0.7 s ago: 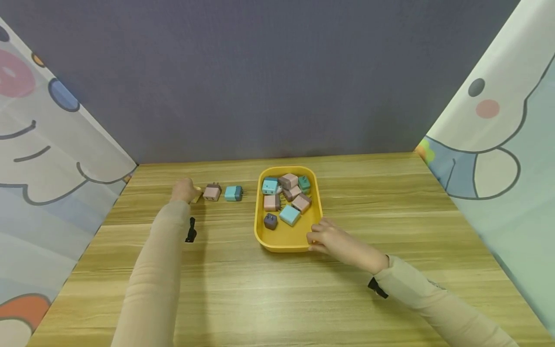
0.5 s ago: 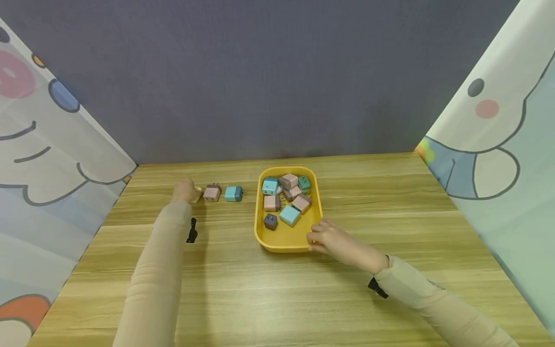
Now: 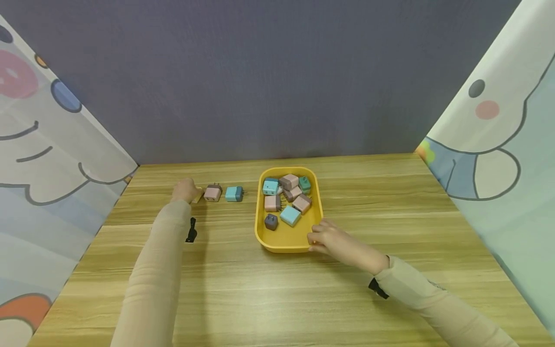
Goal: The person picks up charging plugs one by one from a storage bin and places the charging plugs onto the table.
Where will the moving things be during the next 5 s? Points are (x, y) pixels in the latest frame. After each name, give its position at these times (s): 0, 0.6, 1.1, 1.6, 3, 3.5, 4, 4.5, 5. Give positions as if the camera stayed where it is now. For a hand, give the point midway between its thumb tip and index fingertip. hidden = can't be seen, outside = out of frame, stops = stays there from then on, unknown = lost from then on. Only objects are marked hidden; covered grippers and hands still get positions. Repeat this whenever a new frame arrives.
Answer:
left hand: (192, 192) (202, 179) (222, 170) (237, 169) (283, 175) (294, 174) (295, 180) stops

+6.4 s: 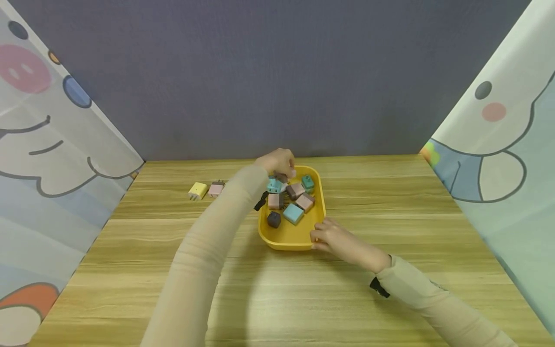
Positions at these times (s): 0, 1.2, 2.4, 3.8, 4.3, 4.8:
pink charging plug: (287, 174) (257, 172) (226, 172) (186, 178) (180, 185) (178, 189)
left hand: (292, 172) (262, 168) (230, 173) (186, 175) (178, 183) (174, 187)

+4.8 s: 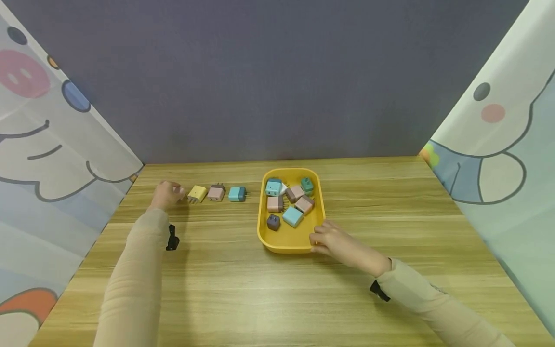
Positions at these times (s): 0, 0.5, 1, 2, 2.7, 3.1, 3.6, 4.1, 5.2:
left hand: (173, 190) (172, 192) (173, 193) (172, 188) (187, 179) (200, 177) (216, 177) (234, 181) (274, 207)

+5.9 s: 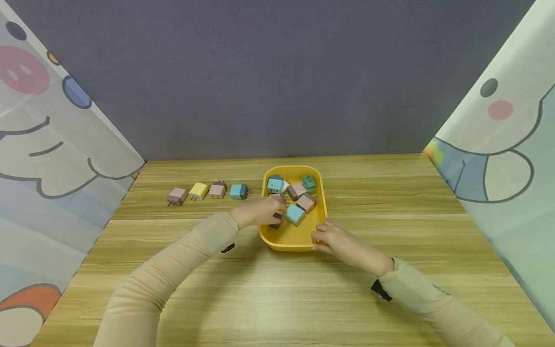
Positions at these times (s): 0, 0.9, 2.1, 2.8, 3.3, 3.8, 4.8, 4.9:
dark purple charging plug: (276, 222) (277, 221) (275, 219) (264, 211) (249, 205) (241, 205) stops
left hand: (283, 221) (279, 226) (278, 223) (266, 217) (250, 210) (242, 209) stops

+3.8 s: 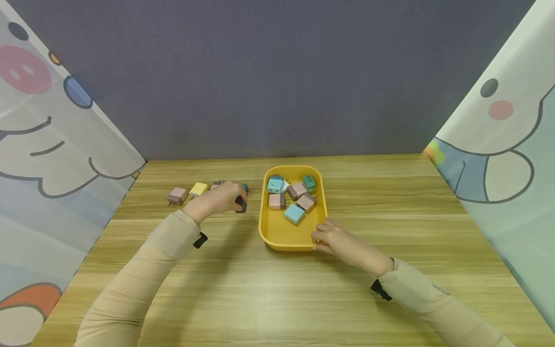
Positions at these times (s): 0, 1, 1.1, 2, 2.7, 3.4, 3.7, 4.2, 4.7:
left hand: (242, 209) (240, 209) (240, 209) (239, 211) (240, 212) (248, 206) (252, 205) (256, 201) (267, 196)

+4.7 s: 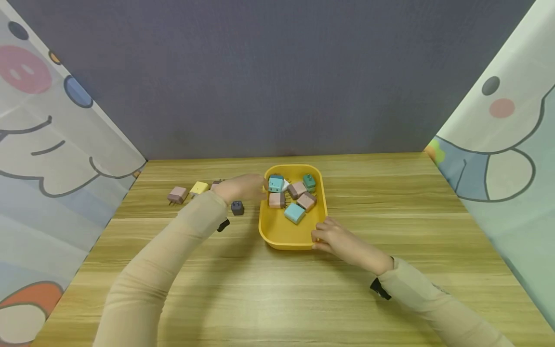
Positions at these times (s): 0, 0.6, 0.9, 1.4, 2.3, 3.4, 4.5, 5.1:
left hand: (267, 195) (285, 197) (294, 201) (299, 208) (305, 210) (306, 213) (304, 215) (302, 207)

